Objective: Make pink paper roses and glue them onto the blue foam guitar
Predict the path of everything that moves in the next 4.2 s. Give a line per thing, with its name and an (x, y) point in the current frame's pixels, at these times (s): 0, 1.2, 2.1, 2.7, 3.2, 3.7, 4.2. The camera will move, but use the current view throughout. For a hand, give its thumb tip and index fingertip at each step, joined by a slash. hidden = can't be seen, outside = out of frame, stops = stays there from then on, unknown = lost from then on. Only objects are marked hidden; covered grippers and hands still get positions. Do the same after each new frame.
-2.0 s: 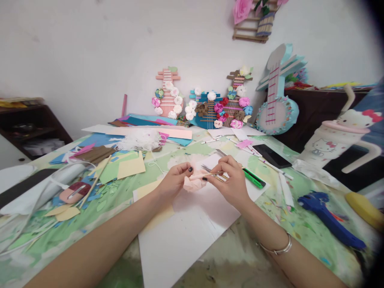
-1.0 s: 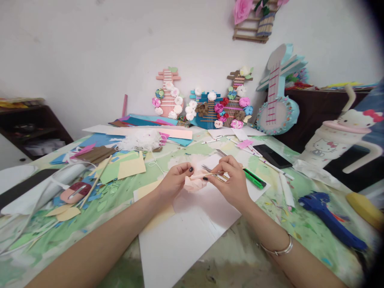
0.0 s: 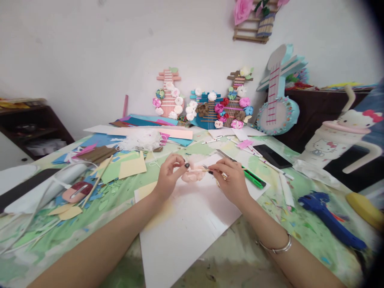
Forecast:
pale pink paper rose: (193, 174) hidden (197, 192) stops
thin wooden stick: (204, 170) (203, 175) (211, 165) (204, 177) (208, 178) stops
left hand: (188, 165)/(183, 168) (195, 179)/(198, 177) (182, 185)/(189, 182) (201, 180)/(202, 180) (204, 179)/(202, 172) stops
right hand: (214, 169)/(209, 170) (223, 170)/(216, 173) (214, 172)/(213, 173) (205, 182)/(206, 180) (202, 183)/(206, 179) (203, 184)/(205, 179) (203, 184)/(208, 181)

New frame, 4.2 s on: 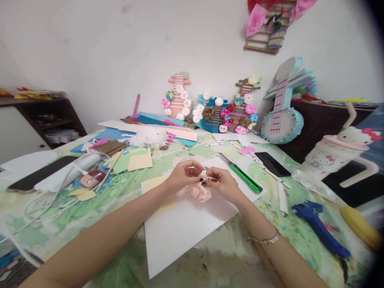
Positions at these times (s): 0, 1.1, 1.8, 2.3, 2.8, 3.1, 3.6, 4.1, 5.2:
thin wooden stick: (208, 178) (204, 176) (198, 173) (200, 173) stops
right hand: (204, 183)/(208, 180) (206, 176)/(210, 177) (214, 170)/(213, 159) (209, 174)/(205, 175) (211, 174)/(204, 174) (212, 174)/(205, 174) (208, 174)/(204, 175) (206, 176)/(205, 173) (207, 173)/(212, 176)

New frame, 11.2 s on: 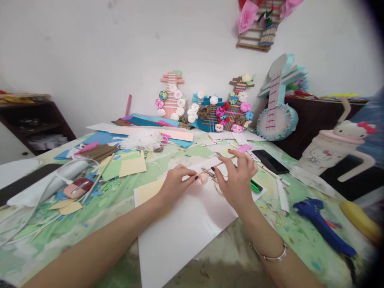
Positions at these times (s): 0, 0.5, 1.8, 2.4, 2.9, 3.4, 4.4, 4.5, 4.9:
thin wooden stick: (211, 168) (204, 159) (197, 160) stops
right hand: (217, 167)/(220, 159) (207, 176)/(217, 154) (206, 180)/(204, 170) stops

